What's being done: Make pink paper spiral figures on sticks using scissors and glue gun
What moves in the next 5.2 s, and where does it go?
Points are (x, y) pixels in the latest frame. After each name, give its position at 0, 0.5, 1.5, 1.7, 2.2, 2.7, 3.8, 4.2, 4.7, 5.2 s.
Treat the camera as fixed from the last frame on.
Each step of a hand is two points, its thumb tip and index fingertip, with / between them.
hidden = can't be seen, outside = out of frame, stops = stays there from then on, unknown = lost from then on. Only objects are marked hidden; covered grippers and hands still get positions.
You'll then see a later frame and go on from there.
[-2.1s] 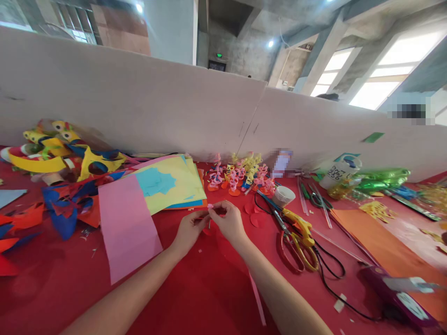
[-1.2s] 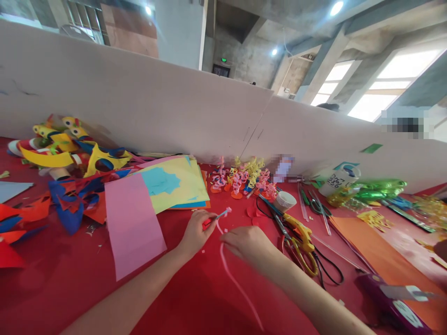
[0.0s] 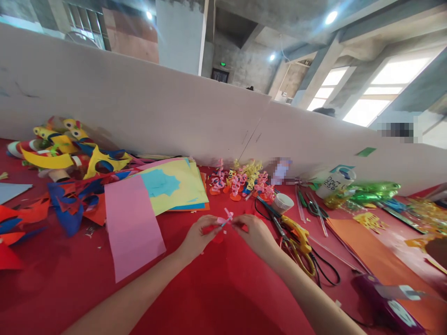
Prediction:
pink paper strip: (225, 221) (231, 229) (229, 247) (227, 247) (219, 224) (227, 211) (226, 222) (228, 221) (228, 220) (222, 211)
light blue stick: (224, 223) (224, 220) (225, 221) (227, 220) (227, 229) (232, 230) (226, 220) (227, 220) (224, 218) (218, 212)
yellow glue gun: (297, 230) (297, 230) (297, 230) (297, 230) (297, 230) (297, 230) (297, 230) (297, 230) (290, 221) (311, 226)
left hand: (220, 228)/(224, 224) (220, 227)/(223, 223) (221, 227)/(224, 226) (222, 227)/(224, 226) (226, 233)/(226, 232) (227, 236)/(226, 233) (225, 233)/(225, 224) (225, 233)/(225, 225) (223, 230)/(222, 223) (218, 221)/(217, 216)
right hand: (235, 227)/(230, 226) (239, 237)/(235, 229) (241, 258)/(228, 263) (234, 254)/(226, 260) (219, 219)/(214, 221) (226, 212)/(229, 203) (231, 226)/(228, 227) (232, 226)/(229, 228) (278, 218)/(281, 224) (305, 232)/(310, 243)

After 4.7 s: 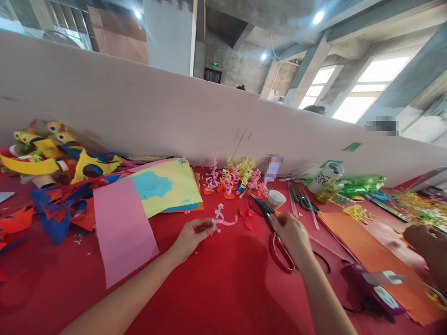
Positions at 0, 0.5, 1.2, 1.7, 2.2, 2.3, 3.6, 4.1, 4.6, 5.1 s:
pink paper strip: (221, 220) (215, 211) (210, 207) (211, 207) (211, 207) (211, 207) (214, 213) (212, 211) stops
light blue stick: (217, 218) (210, 212) (209, 211) (210, 211) (209, 212) (210, 212) (209, 212) (208, 210) (209, 212) (210, 214)
yellow glue gun: (281, 217) (301, 221) (238, 220) (236, 217) (235, 215) (235, 214) (239, 213) (269, 218) (287, 221) (290, 226)
left hand: (216, 229)/(215, 223) (211, 221)/(209, 216) (211, 219)/(209, 212) (210, 220)/(210, 214) (211, 221)/(211, 215) (211, 221)/(211, 215) (210, 221)/(210, 215) (209, 219)/(208, 213) (209, 220)/(209, 214) (211, 223)/(212, 216)
right hand: (270, 215)/(273, 220) (296, 227)/(301, 237) (236, 230)/(236, 234) (235, 227)/(234, 231) (235, 226)/(234, 229) (236, 226)/(235, 229) (239, 223)/(239, 228) unknown

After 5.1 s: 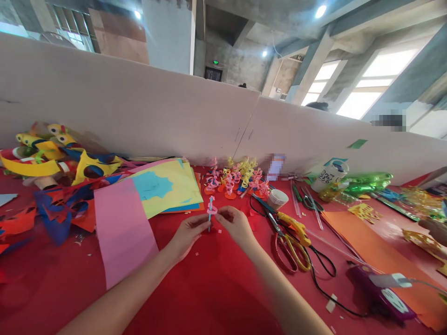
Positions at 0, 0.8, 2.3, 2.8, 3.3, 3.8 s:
pink paper strip: (212, 210) (211, 212) (220, 233) (230, 237) (226, 223) (224, 220)
light blue stick: (210, 214) (211, 216) (221, 236) (233, 239) (227, 224) (224, 222)
left hand: (211, 223)/(212, 216) (212, 225)/(213, 219) (218, 238)/(225, 241) (221, 238)/(226, 237) (218, 231)/(219, 227) (219, 231)/(221, 226)
right hand: (216, 215)/(215, 216) (215, 216)/(212, 216) (212, 230)/(212, 235) (221, 222)/(220, 221) (225, 227)/(223, 226) (223, 228)/(220, 227)

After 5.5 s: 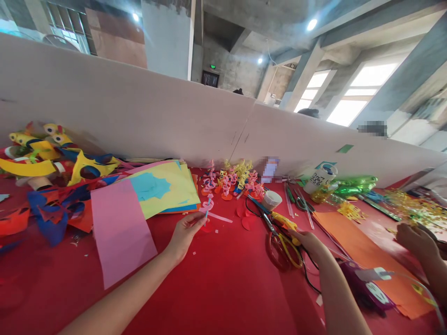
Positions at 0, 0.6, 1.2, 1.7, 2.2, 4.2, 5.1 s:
pink paper strip: (209, 208) (205, 205) (205, 204) (205, 204) (205, 204) (204, 206) (220, 227)
light blue stick: (207, 209) (205, 208) (206, 208) (206, 208) (206, 208) (202, 207) (220, 222)
yellow glue gun: (287, 224) (243, 219) (231, 217) (229, 217) (229, 217) (290, 229) (290, 230)
left hand: (207, 219)/(206, 216) (206, 216)/(204, 213) (208, 217)/(206, 214) (207, 216)/(206, 213) (207, 216)/(206, 213) (203, 215)/(202, 212) (211, 233)/(214, 228)
right hand: (286, 229)/(291, 237) (238, 231)/(238, 231) (229, 226)/(229, 224) (229, 226)/(229, 222) (229, 226)/(229, 222) (294, 226)/(298, 241) (233, 249)/(220, 250)

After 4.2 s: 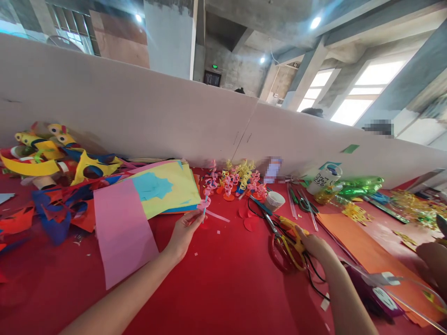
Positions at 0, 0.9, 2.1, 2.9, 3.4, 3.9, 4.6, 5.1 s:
pink paper strip: (206, 207) (223, 227) (233, 236) (229, 228) (227, 226) (223, 221) (226, 229) (224, 225)
light blue stick: (205, 207) (223, 223) (235, 237) (229, 229) (227, 227) (223, 222) (226, 230) (224, 227)
left hand: (205, 216)/(204, 213) (213, 234)/(217, 229) (226, 240)/(227, 239) (224, 236)/(224, 231) (222, 235)/(223, 231) (220, 234)/(219, 230) (225, 236)/(223, 233) (223, 236)/(222, 232)
right hand: (298, 228)/(302, 243) (235, 251)/(223, 251) (229, 229)/(230, 227) (225, 233)/(223, 234) (225, 232)/(229, 227) (224, 232)/(225, 231) (226, 235)/(223, 236) (226, 235)/(223, 235)

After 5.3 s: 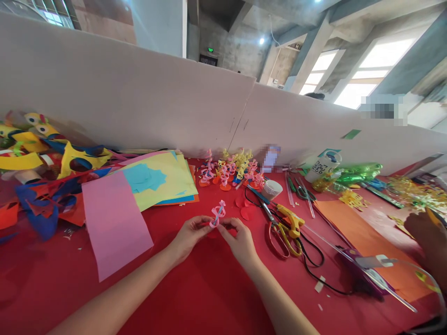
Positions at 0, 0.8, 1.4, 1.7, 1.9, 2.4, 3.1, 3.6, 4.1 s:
pink paper strip: (218, 214) (203, 197) stops
light blue stick: (218, 216) (203, 201) stops
yellow glue gun: (291, 219) (297, 211) (241, 212) (226, 220) (225, 220) (225, 219) (225, 217) stops
left hand: (215, 226)/(215, 221) (203, 214)/(200, 210) stops
right hand: (218, 225)/(216, 225) (290, 218)/(295, 225) (237, 224)/(237, 226) (225, 230)/(227, 233) (224, 229)/(224, 229) (225, 229)/(225, 226) stops

